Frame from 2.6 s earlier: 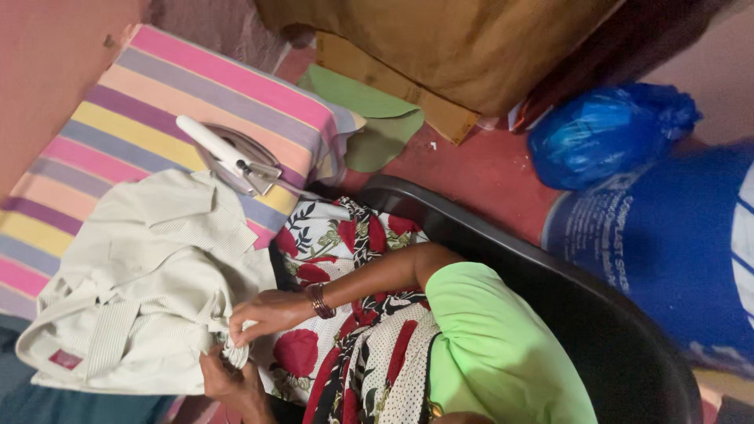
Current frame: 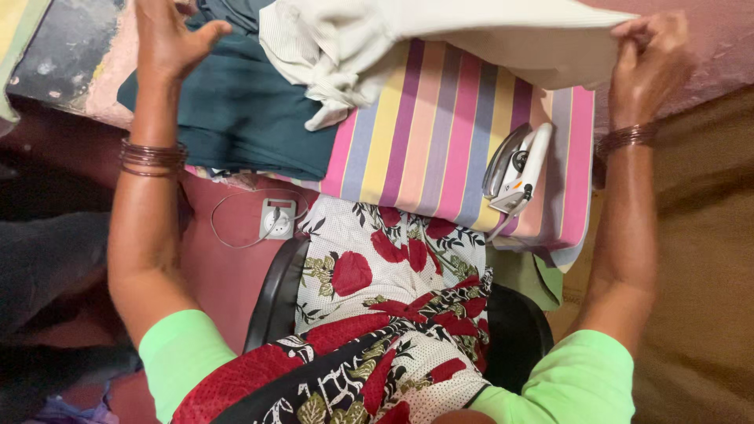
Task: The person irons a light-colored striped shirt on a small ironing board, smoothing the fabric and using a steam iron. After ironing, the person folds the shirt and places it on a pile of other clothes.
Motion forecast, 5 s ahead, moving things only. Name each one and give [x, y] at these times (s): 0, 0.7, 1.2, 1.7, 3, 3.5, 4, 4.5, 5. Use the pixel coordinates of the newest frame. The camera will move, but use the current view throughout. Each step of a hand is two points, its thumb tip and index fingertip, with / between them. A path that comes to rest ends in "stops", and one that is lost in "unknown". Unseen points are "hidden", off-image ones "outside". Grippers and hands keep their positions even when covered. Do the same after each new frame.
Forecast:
light striped shirt: [424, 41] [502, 101] [481, 87] [372, 50] [468, 26] [423, 86] [412, 89] [419, 88] [418, 93]
white and silver iron: [518, 168] [518, 168] [518, 168] [518, 168] [518, 168] [518, 168] [523, 178] [533, 177] [582, 196]
left hand: [235, 34]/outside [375, 107]/[386, 74] [309, 15]/outside [297, 22]/outside unknown
right hand: [635, 28]/[629, 31] [731, 104]/[721, 102] [688, 24]/[681, 15] unknown

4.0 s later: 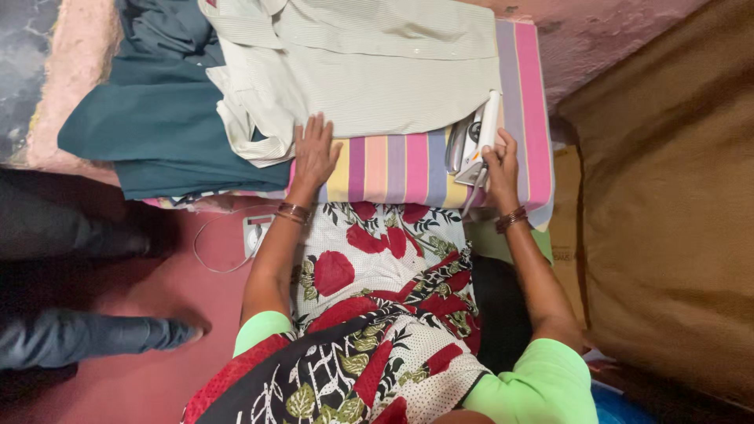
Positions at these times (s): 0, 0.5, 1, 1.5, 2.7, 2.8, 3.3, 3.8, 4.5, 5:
light striped shirt: [353, 71] [359, 69] [360, 74] [362, 57] [368, 60] [368, 61] [366, 56] [359, 49] stops
white and silver iron: [475, 141] [487, 136] [530, 148] [511, 152] [495, 164] stops
left hand: [341, 145]/[334, 123] [326, 138]/[326, 131] [328, 135]/[326, 124] [318, 137]/[313, 125] [321, 151]/[315, 140] [321, 150]/[315, 140] [323, 149]/[317, 136] stops
right hand: [486, 150]/[500, 131] [469, 162]/[484, 134] [515, 166]/[534, 147] [506, 147]/[530, 128] [462, 115]/[466, 113] [464, 114]/[467, 112] [463, 111]/[468, 110] [462, 105]/[467, 106] [456, 109]/[466, 112] [467, 116]/[467, 119]

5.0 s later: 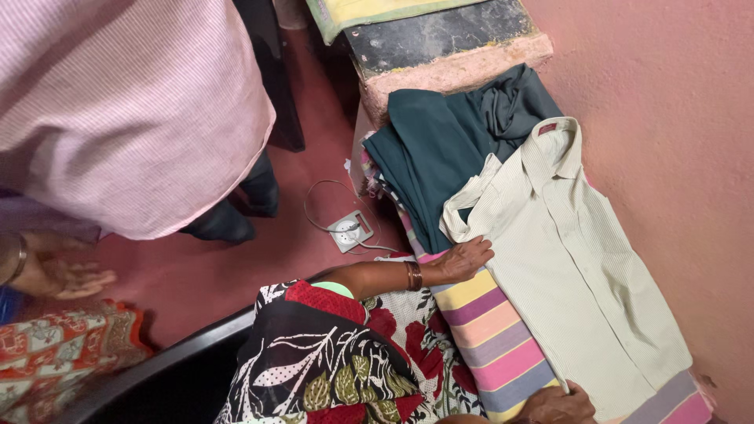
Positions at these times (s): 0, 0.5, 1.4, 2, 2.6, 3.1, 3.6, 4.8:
light striped shirt: [571, 271] [569, 272] [570, 267] [571, 266] [567, 263] [567, 264] [570, 272] [551, 294]
left hand: [475, 263]/[486, 257] [477, 262]/[487, 257] [477, 257]/[486, 252] [478, 256]/[487, 252] [478, 258]/[484, 253] [479, 255]/[486, 251] [479, 259]/[488, 258] [457, 248]/[455, 248]
right hand: [566, 391]/[561, 391] [577, 399]/[574, 400] [578, 408]/[575, 405] [585, 408]/[571, 402] [586, 407]/[571, 400] [582, 406]/[577, 401] [584, 408]/[580, 404] outside

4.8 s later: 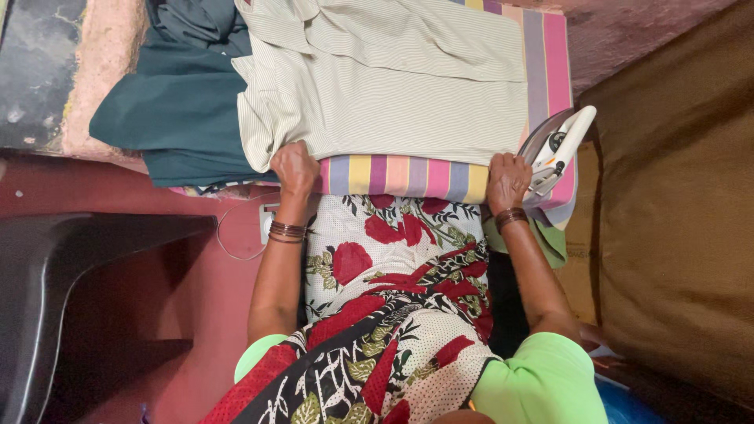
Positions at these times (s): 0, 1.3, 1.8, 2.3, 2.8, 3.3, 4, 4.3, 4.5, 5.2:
white and silver iron: [556, 153] [551, 153] [543, 120] [338, 100] [429, 114] [511, 142] [544, 160] stops
left hand: [305, 153]/[304, 155] [316, 143]/[314, 110] [323, 145]/[308, 110] [319, 147]/[305, 111] [319, 146]/[305, 109] [319, 145]/[306, 110] [320, 145]/[307, 112] [321, 148]/[309, 119] stops
right hand: [495, 165]/[496, 166] [561, 141]/[562, 138] [559, 119]/[561, 111] [349, 99]/[349, 92] [434, 111]/[434, 108] [519, 135]/[519, 137] [557, 148]/[565, 144] [527, 138]/[548, 120] [436, 127]/[452, 100] [413, 103]/[422, 81]

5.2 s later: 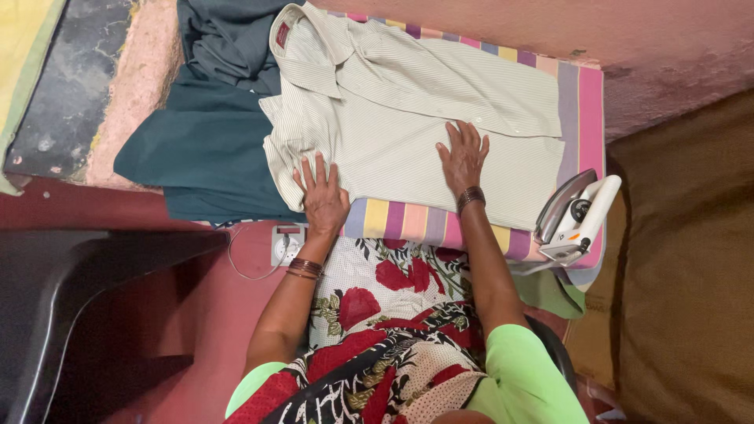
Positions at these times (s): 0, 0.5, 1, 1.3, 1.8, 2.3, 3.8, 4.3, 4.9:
light striped shirt: [410, 120] [410, 120] [410, 120] [410, 120] [411, 112] [415, 120] [414, 141] [410, 132] [416, 126]
left hand: [338, 190]/[332, 164] [338, 188]/[330, 170] [357, 158]/[353, 142] [374, 154]/[366, 124] [376, 152]/[366, 123] [376, 147]/[366, 122] [379, 156]/[369, 126] [377, 151]/[369, 128] [373, 148]/[363, 126]
right hand: [438, 147]/[448, 126] [440, 148]/[449, 131] [444, 142]/[452, 127] [438, 138]/[449, 117] [386, 24]/[398, 9] [381, 106]/[378, 93] [390, 121]/[394, 110] [410, 60]/[403, 49] [548, 73]/[560, 55]

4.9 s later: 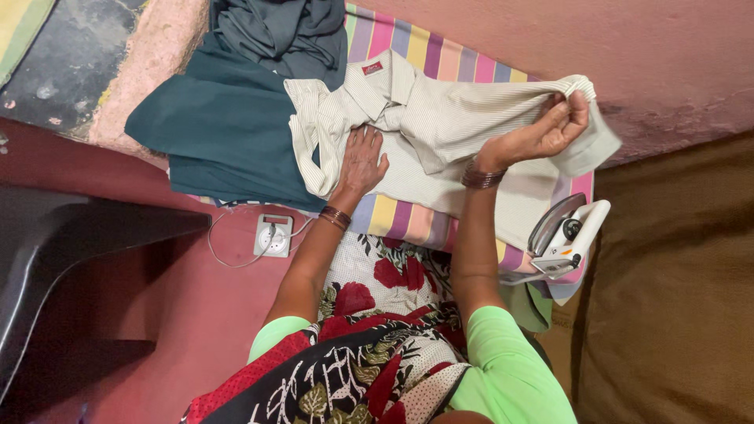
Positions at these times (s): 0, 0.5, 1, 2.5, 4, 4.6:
light striped shirt: [430, 141] [434, 147] [413, 141] [404, 169] hidden [434, 162]
left hand: [384, 156]/[377, 134] [380, 161]/[373, 137] [377, 156]/[374, 142] [319, 247]/[314, 239] unknown
right hand: [569, 109]/[581, 95] [327, 52]/[320, 56] [436, 228]/[456, 201] [449, 224]/[460, 208] [452, 226]/[464, 210] [493, 175]/[493, 173]

